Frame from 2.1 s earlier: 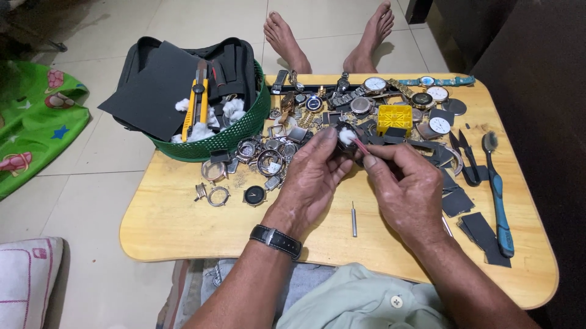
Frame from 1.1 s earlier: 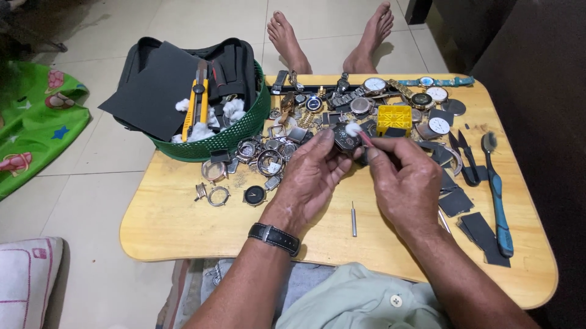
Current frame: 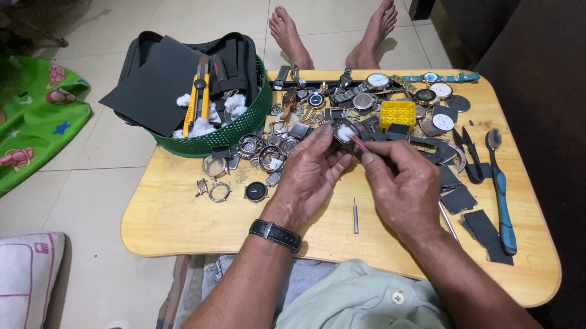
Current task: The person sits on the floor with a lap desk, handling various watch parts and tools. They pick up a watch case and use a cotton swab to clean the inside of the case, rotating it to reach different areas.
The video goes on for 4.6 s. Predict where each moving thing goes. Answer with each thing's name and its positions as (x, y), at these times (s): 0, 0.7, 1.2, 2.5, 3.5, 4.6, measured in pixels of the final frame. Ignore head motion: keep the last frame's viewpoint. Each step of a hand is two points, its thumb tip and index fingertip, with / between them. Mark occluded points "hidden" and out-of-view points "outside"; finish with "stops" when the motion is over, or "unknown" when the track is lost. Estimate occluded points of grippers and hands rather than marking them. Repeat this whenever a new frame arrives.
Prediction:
black watch case: (342, 132) (352, 139) (348, 133) (345, 131) (351, 137) (354, 138)
pink-handled cotton swab tool: (355, 140) (362, 132) (368, 133) (369, 133) (363, 135) (369, 133)
left hand: (327, 128)/(337, 125) (340, 131)/(344, 126) (329, 127)/(339, 126) (330, 129)/(335, 120) (340, 131)/(339, 123) (341, 134)/(342, 124)
right hand: (372, 156)/(366, 146) (376, 149)/(371, 138) (381, 150)/(378, 141) (381, 150)/(378, 140) (375, 150)/(372, 141) (381, 152)/(377, 141)

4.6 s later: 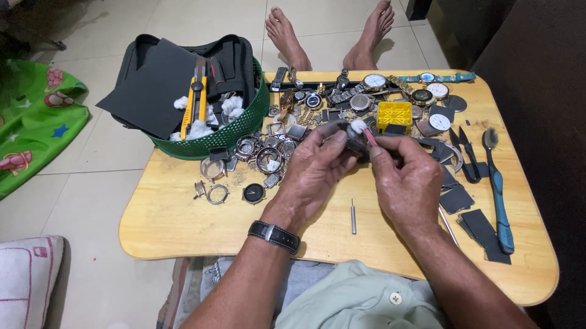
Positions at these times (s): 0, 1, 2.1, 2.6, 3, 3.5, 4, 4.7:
pink-handled cotton swab tool: (367, 134) (362, 134) (366, 144) (363, 138) (367, 138) (367, 134) (360, 133) (355, 141)
right hand: (380, 153)/(375, 142) (375, 150)/(371, 141) (382, 161)/(377, 151) (376, 154)/(373, 144) (380, 155)/(376, 145) (382, 152)/(378, 142) (372, 149)/(368, 138) (368, 156)/(362, 144)

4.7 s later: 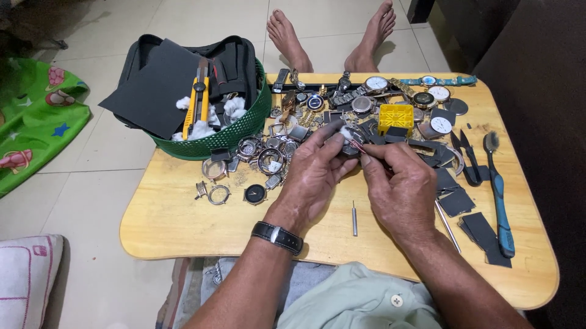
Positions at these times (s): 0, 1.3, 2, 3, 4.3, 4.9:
pink-handled cotton swab tool: (355, 143) (357, 141) (359, 136) (365, 136) (362, 137) (370, 135)
left hand: (340, 135)/(340, 122) (347, 155)/(341, 124) (346, 152)/(339, 122) (334, 141)/(337, 125) (345, 143)/(349, 130) (338, 141)/(341, 126)
right hand: (369, 158)/(362, 146) (378, 154)/(368, 145) (374, 152)/(369, 142) (381, 153)/(376, 143) (376, 150)/(372, 141) (386, 152)/(381, 143)

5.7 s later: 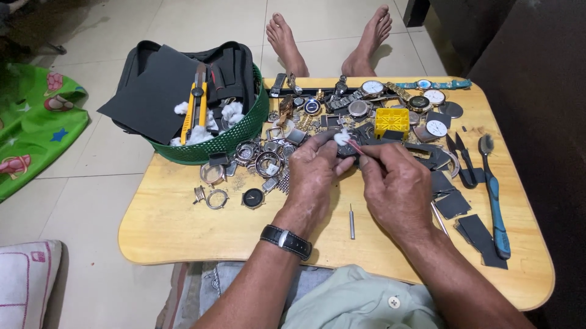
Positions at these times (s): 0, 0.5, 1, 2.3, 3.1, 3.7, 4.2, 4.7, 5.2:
pink-handled cotton swab tool: (353, 144) (364, 141) (352, 146) (364, 137) (359, 140) (353, 150) (349, 154) (360, 141) (361, 136)
right hand: (370, 158)/(361, 149) (379, 156)/(373, 148) (370, 159)/(361, 152) (380, 151)/(374, 143) (376, 155)/(369, 147) (372, 165)/(364, 160) (362, 167)/(358, 162) (375, 156)/(368, 148) (375, 149)/(369, 142)

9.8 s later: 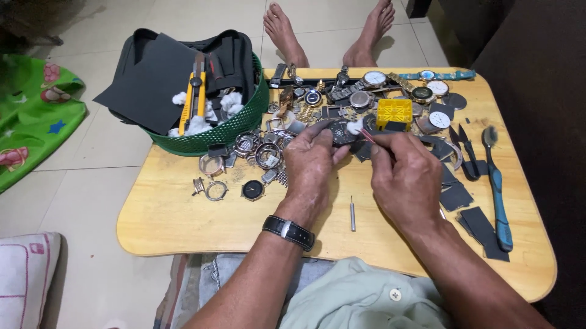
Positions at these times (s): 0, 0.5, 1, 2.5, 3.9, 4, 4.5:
pink-handled cotton swab tool: (363, 133) (351, 140) (358, 131) (350, 141) (361, 134) (358, 143) (355, 135)
right hand: (379, 146)/(373, 138) (370, 155)/(361, 149) (374, 144)/(366, 138) (364, 154)/(359, 149) (377, 149)/(371, 143) (373, 157)/(367, 149) (372, 148)/(365, 143)

